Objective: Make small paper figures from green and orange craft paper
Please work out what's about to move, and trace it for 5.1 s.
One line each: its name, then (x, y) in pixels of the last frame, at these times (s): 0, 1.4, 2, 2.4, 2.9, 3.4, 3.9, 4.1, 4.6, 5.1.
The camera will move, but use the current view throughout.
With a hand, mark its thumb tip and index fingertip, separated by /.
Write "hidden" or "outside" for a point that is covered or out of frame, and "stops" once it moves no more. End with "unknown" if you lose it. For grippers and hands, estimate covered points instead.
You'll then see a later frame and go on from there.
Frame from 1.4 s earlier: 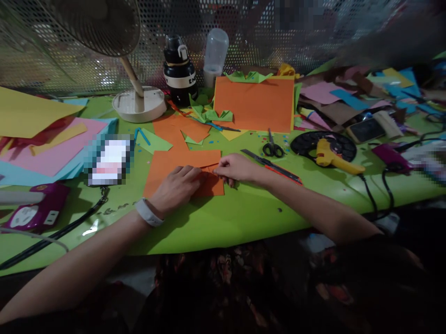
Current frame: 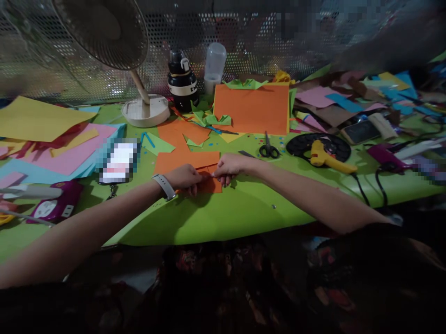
folded orange paper piece: (206, 172) (203, 164) (209, 154) (210, 151) (210, 152) (212, 154) (211, 149) (209, 147) (208, 146) (211, 154)
left hand: (212, 181)/(197, 191) (194, 167)/(193, 166) (201, 154)/(200, 157) (210, 142)/(211, 151) (211, 149)/(213, 149) (214, 154)/(215, 149) (212, 151)/(210, 146) (209, 150)/(209, 150) (207, 148)/(209, 151) (212, 154)/(211, 156)
right hand: (212, 178)/(219, 181) (209, 154)/(219, 158) (207, 150)/(210, 155) (206, 159)/(212, 159) (211, 149)/(217, 162) (208, 153)/(217, 162) (213, 147)/(222, 157) (217, 147)/(222, 153) (218, 153)/(213, 150) (217, 147)/(217, 149)

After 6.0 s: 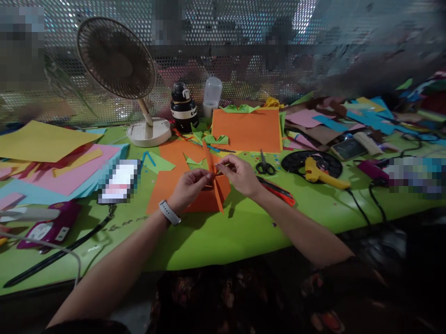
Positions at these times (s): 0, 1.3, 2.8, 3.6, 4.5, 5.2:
folded orange paper piece: (214, 173) (212, 177) (215, 179) (214, 180) stops
left hand: (216, 175)/(214, 178) (216, 178)/(215, 180) (219, 180)/(217, 183) stops
right hand: (215, 165)/(219, 168) (215, 170)/(215, 171) (214, 167)/(220, 171) (213, 170)/(217, 158) (216, 165)/(218, 167) (212, 174)/(222, 178)

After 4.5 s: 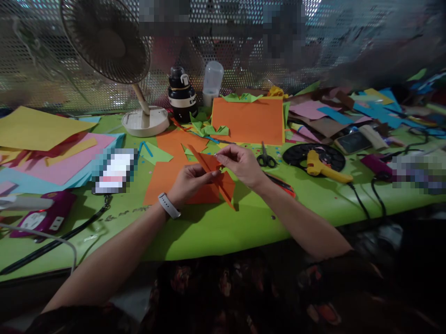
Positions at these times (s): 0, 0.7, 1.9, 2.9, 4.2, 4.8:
right hand: (215, 156)/(217, 158) (210, 165)/(221, 169) (213, 166)/(219, 165) (213, 166)/(219, 164) (211, 164)/(217, 168) (209, 164)/(220, 168)

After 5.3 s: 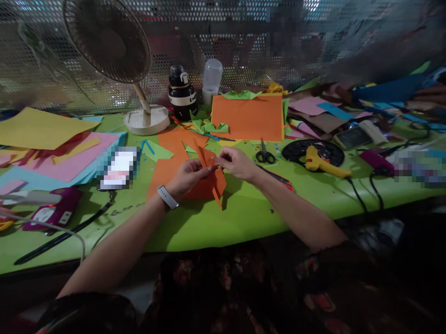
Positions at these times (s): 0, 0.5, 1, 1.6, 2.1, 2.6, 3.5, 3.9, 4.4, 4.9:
folded orange paper piece: (211, 171) (212, 171) (210, 167) (205, 157) (203, 156) (202, 155) (204, 159) stops
left hand: (217, 168)/(217, 169) (214, 172)/(217, 169) (213, 168)/(210, 163) (208, 161)/(205, 165) (206, 158)/(204, 164) (205, 159)/(202, 164) (206, 161)/(204, 165) (209, 162)/(205, 169) stops
right hand: (209, 160)/(219, 163) (210, 159)/(219, 162) (211, 160)/(218, 158) (211, 159)/(216, 154) (212, 159)/(211, 155) (212, 162)/(211, 157) (215, 168)/(211, 162) (215, 169)/(211, 166) (211, 159)/(220, 168) (211, 163)/(218, 171)

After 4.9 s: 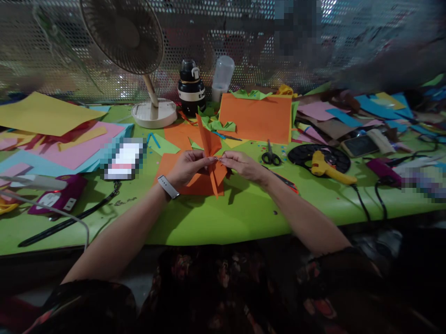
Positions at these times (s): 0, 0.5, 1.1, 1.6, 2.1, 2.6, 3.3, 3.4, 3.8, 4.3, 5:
folded orange paper piece: (211, 156) (211, 156) (214, 161) (213, 162) (212, 161) (216, 162) (218, 150) (217, 150) (205, 154) (201, 153) (202, 143)
left hand: (217, 159)/(212, 165) (216, 160)/(213, 165) (218, 166)/(213, 171) (218, 167)/(212, 171) (215, 166)/(210, 170) (213, 162)/(212, 164) (207, 142)/(217, 153) (211, 145)/(217, 152) (199, 138)/(202, 140) (206, 149)/(201, 156) (208, 144)/(209, 155)
right hand: (219, 160)/(224, 168) (219, 159)/(227, 166) (220, 166)/(220, 170) (218, 167)/(221, 172) (217, 168)/(220, 173) (217, 167)/(219, 172) (213, 152)/(210, 162) (210, 154)/(208, 165) (218, 166)/(215, 160) (212, 176)/(205, 172) (214, 157)/(214, 161)

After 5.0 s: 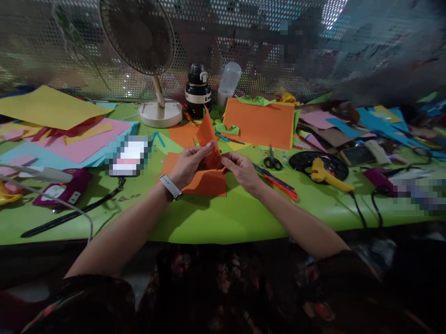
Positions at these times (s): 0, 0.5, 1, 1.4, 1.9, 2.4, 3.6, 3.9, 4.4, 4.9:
left hand: (215, 146)/(215, 156) (220, 157)/(220, 155) (222, 157)/(220, 155) (222, 156)/(221, 154) (223, 154)/(222, 155) (221, 155)/(220, 155) (219, 152)/(218, 151) stops
right hand: (220, 159)/(219, 162) (225, 153)/(226, 160) (224, 154)/(227, 161) (225, 154)/(228, 160) (221, 157)/(225, 163) (221, 158)/(224, 164) (219, 159)/(220, 164) (215, 168)/(218, 167) (221, 158)/(222, 162) (218, 161)/(218, 166)

